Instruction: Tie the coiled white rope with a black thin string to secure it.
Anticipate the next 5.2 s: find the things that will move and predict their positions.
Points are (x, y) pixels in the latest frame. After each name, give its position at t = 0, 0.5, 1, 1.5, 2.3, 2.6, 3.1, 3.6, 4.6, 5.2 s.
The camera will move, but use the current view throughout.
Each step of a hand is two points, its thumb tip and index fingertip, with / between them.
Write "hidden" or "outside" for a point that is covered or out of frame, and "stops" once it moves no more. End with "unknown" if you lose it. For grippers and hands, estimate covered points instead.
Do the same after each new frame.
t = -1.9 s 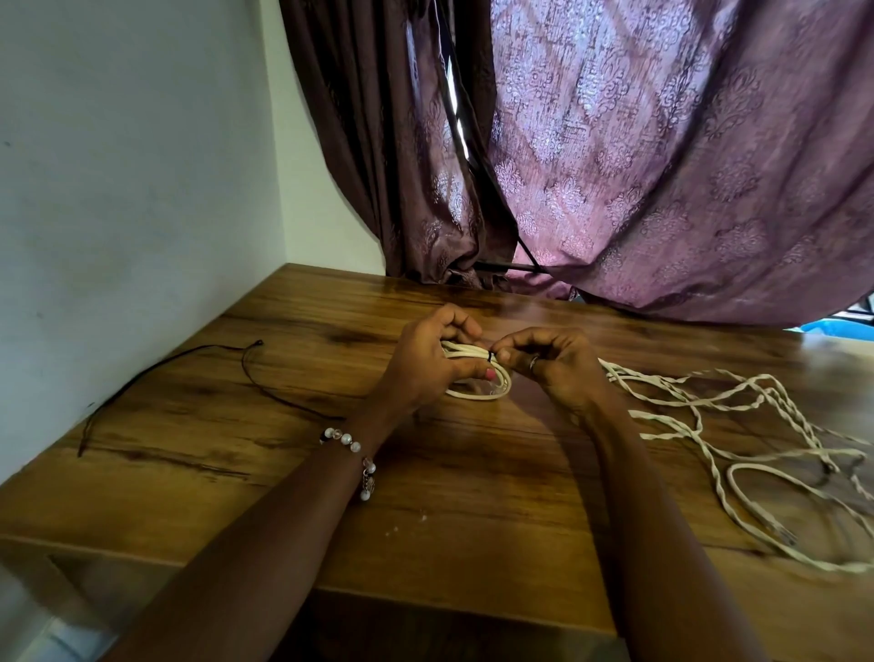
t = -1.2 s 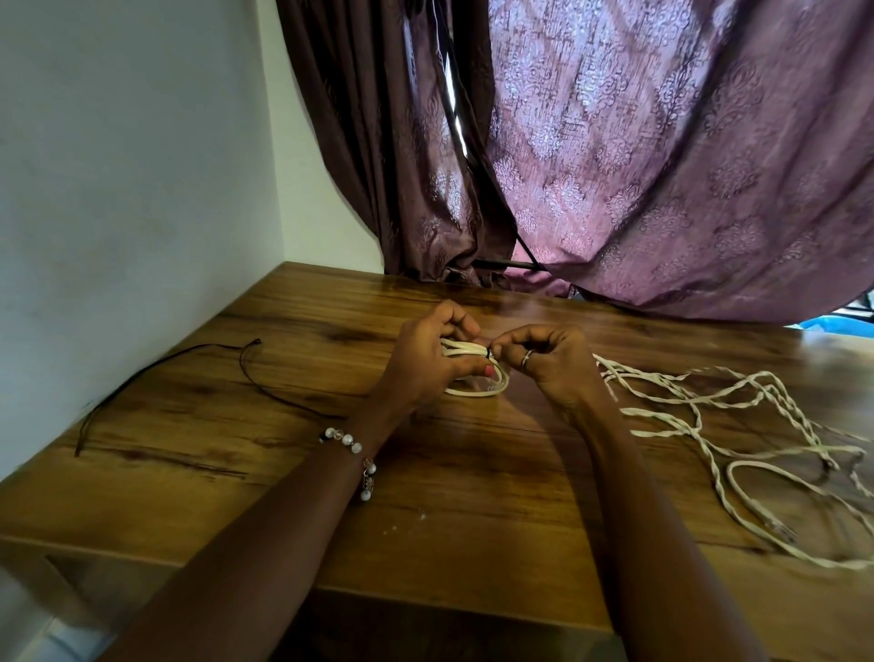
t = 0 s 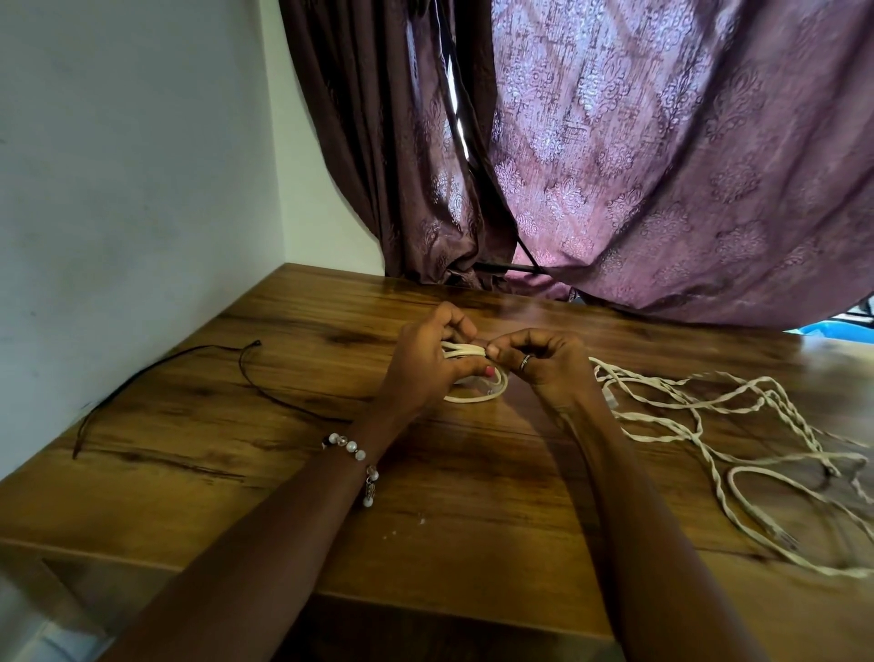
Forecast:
left hand: (495, 372)/(470, 336) (500, 372)/(473, 336) (494, 366)/(470, 332) (497, 369)/(472, 335) (495, 365)/(468, 334) (494, 364)/(468, 333) (492, 359)/(468, 332) (491, 357)/(465, 332) (495, 364)/(470, 334) (486, 351)/(472, 326)
right hand: (491, 352)/(490, 348) (501, 352)/(503, 322) (498, 357)/(496, 329) (495, 353)/(496, 331) (491, 342)/(493, 327) (488, 345)/(493, 327) (492, 340)/(498, 324) (489, 337)/(508, 320) (490, 345)/(508, 317) (501, 338)/(493, 332)

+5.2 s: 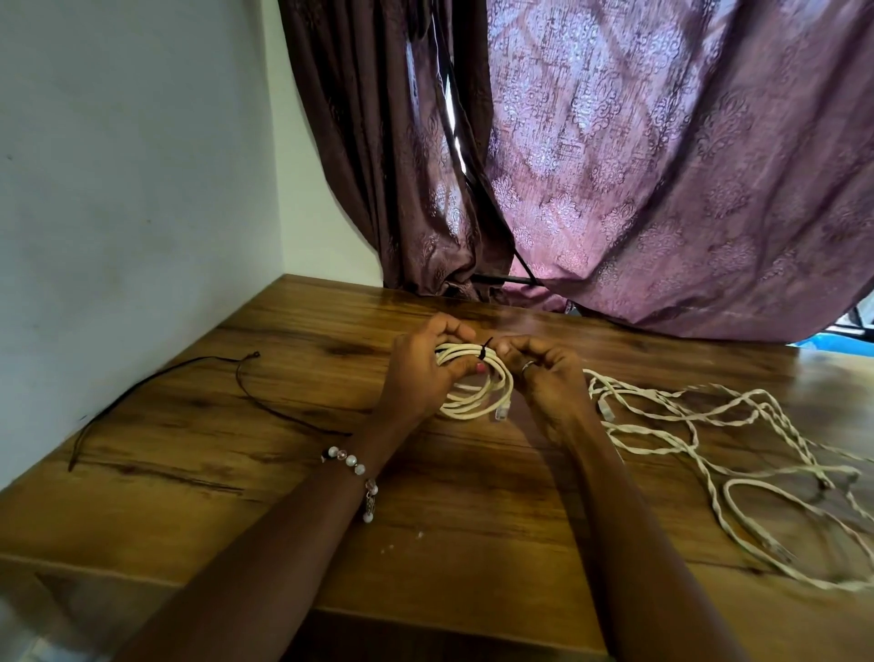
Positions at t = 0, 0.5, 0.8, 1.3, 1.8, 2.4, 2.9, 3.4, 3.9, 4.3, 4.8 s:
coiled smooth white cable: (474, 382) (478, 389) (479, 390) (487, 400) (491, 400) stops
short thin black tie: (482, 352) (487, 360) (487, 360) (498, 368) (499, 367) (500, 365) (506, 375) (507, 378) (506, 372) stops
left hand: (484, 364)/(470, 338) (488, 373)/(484, 347) (488, 372)/(485, 348) (499, 370)/(496, 352) (499, 373)/(496, 355) (496, 379)/(487, 366) (508, 387)/(500, 373) (512, 390)/(502, 377) (506, 384)/(494, 373) (505, 381)/(492, 367) (504, 382)/(493, 364)
right hand: (498, 350)/(490, 345) (491, 358)/(489, 355) (491, 357)/(489, 354) (500, 371)/(484, 369) (503, 378)/(493, 367) (507, 358)/(501, 359) (507, 370)/(505, 353) (515, 375)/(507, 358) (510, 364)/(508, 348) (508, 358)/(517, 336) (510, 360)/(511, 341)

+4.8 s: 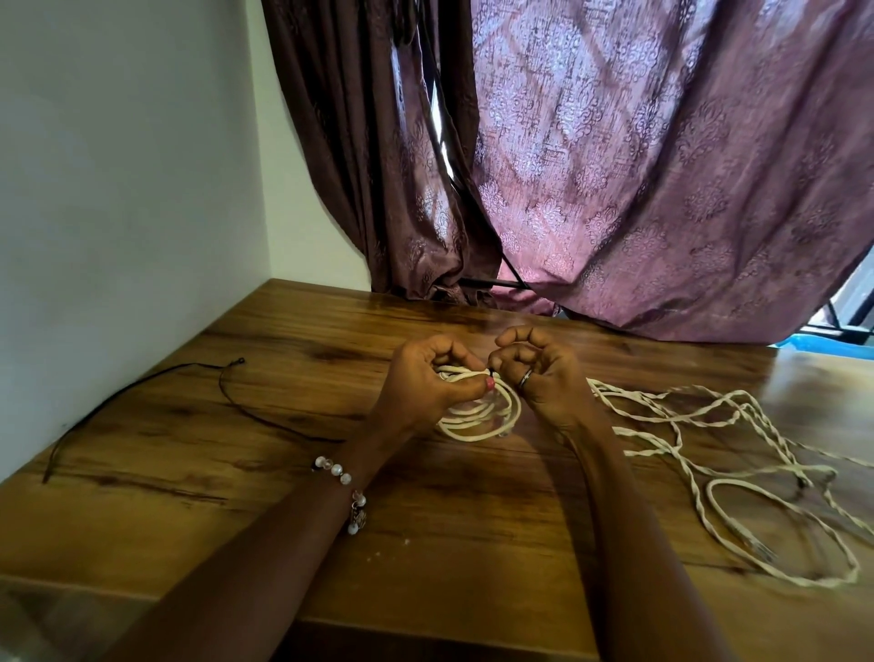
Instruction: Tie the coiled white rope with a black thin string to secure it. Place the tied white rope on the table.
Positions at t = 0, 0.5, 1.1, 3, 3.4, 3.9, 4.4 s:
coiled smooth white cable: (481, 405) (477, 407) (479, 408) (469, 384) (490, 383) outside outside
short thin black tie: (492, 373) (490, 375) (493, 378) (466, 346) (478, 347) outside outside
left hand: (490, 386)/(479, 369) (488, 387)/(479, 373) (490, 388)/(479, 373) (467, 353)/(448, 322) (467, 342)/(468, 340) (748, 446)/(758, 443) (846, 515)/(854, 514)
right hand: (497, 364)/(497, 345) (498, 367)/(495, 347) (498, 370)/(499, 343) (497, 355)/(495, 339) (511, 378)/(509, 379) outside outside

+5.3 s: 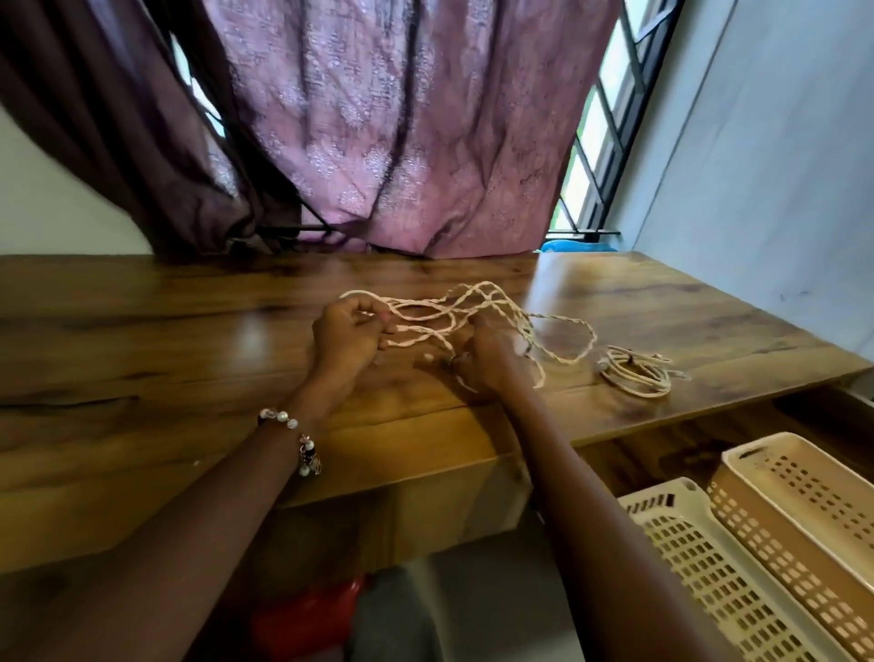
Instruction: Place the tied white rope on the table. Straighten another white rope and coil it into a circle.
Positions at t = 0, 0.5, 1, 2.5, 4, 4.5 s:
twisted white rope cable: (471, 306) (366, 259) (360, 243) (299, 98) (304, 261) (319, 307)
twisted white rope cable: (444, 344) (444, 344) (444, 344) (444, 344) (444, 344) (393, 174)
left hand: (382, 320)/(387, 314) (309, 320)/(307, 297) (341, 273)/(341, 257) (71, 74)/(71, 105) (244, 258)/(237, 248) (174, 268)/(197, 245)
right hand: (436, 355)/(466, 328) (348, 247)/(345, 243) (363, 206)/(366, 191) (352, 259)/(380, 277) (307, 372)/(292, 366) (410, 174)/(386, 155)

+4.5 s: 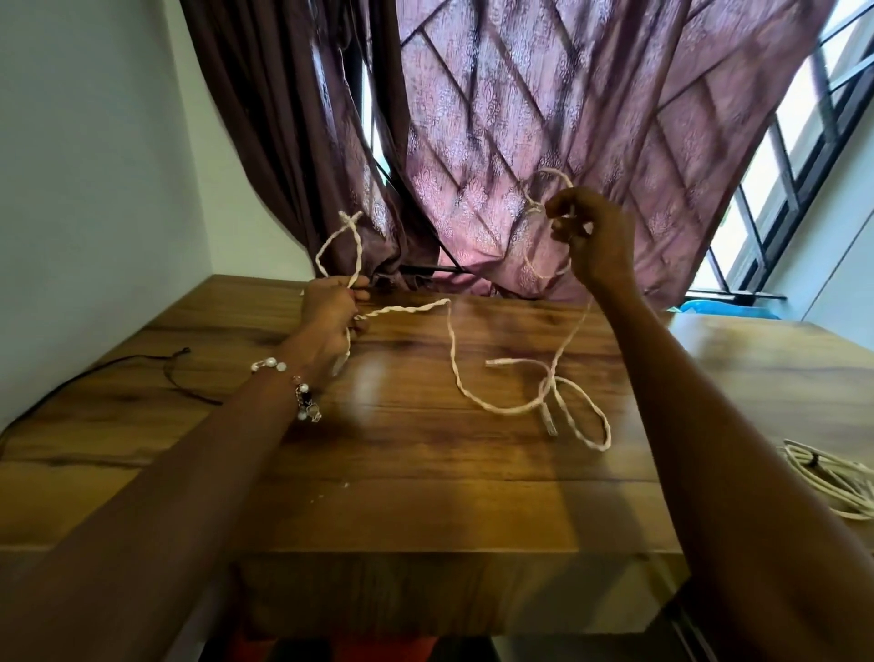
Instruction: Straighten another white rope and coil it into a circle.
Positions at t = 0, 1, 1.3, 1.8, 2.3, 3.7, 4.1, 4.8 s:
twisted white rope cable: (453, 348) (457, 284) (455, 284) (504, 343) (541, 344) (489, 378) (524, 304) (384, 298)
twisted white rope cable: (553, 232) (532, 361) stops
left hand: (349, 302)/(369, 284) (368, 247)/(373, 284) (297, 218)/(347, 224) (322, 263)/(329, 258) (358, 302)/(362, 289) (296, 261)/(320, 270) (380, 310)/(385, 341) (298, 258)/(312, 277)
right hand: (572, 234)/(551, 215) (359, 335)/(364, 302) (382, 334)/(374, 328) (370, 349)/(349, 344) (393, 347)/(382, 340) (386, 335)/(375, 337) (377, 329)/(392, 317) (422, 338)/(416, 314)

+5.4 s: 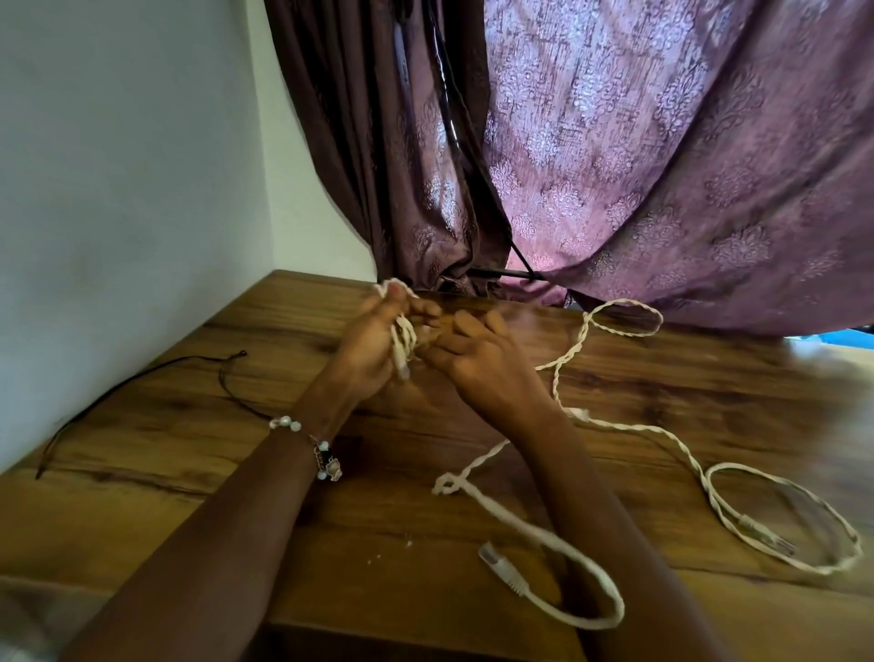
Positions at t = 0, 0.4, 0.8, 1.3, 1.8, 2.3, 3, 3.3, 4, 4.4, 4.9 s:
twisted white rope cable: (410, 341) (463, 367) (446, 325) (400, 319) (402, 316) (401, 327) (439, 359) (448, 346) (415, 323) (411, 327) (416, 343)
left hand: (400, 283)/(430, 305) (456, 330)/(457, 380) (412, 290)/(429, 309) (356, 263)/(361, 290) (327, 258)/(335, 280) (420, 309)/(434, 314) (426, 305)/(454, 350) (426, 288)/(436, 322) (384, 283)/(395, 297) (384, 287)/(409, 295) (374, 294)/(427, 308)
right hand: (436, 353)/(426, 344) (476, 357)/(482, 331) (502, 327)/(499, 321) (438, 420)/(428, 376) (442, 382)/(435, 367) (435, 408)/(441, 406) (503, 314)/(492, 310) (499, 322)/(504, 317) (484, 335)/(479, 319) (419, 360)/(431, 349) (456, 332)/(461, 323)

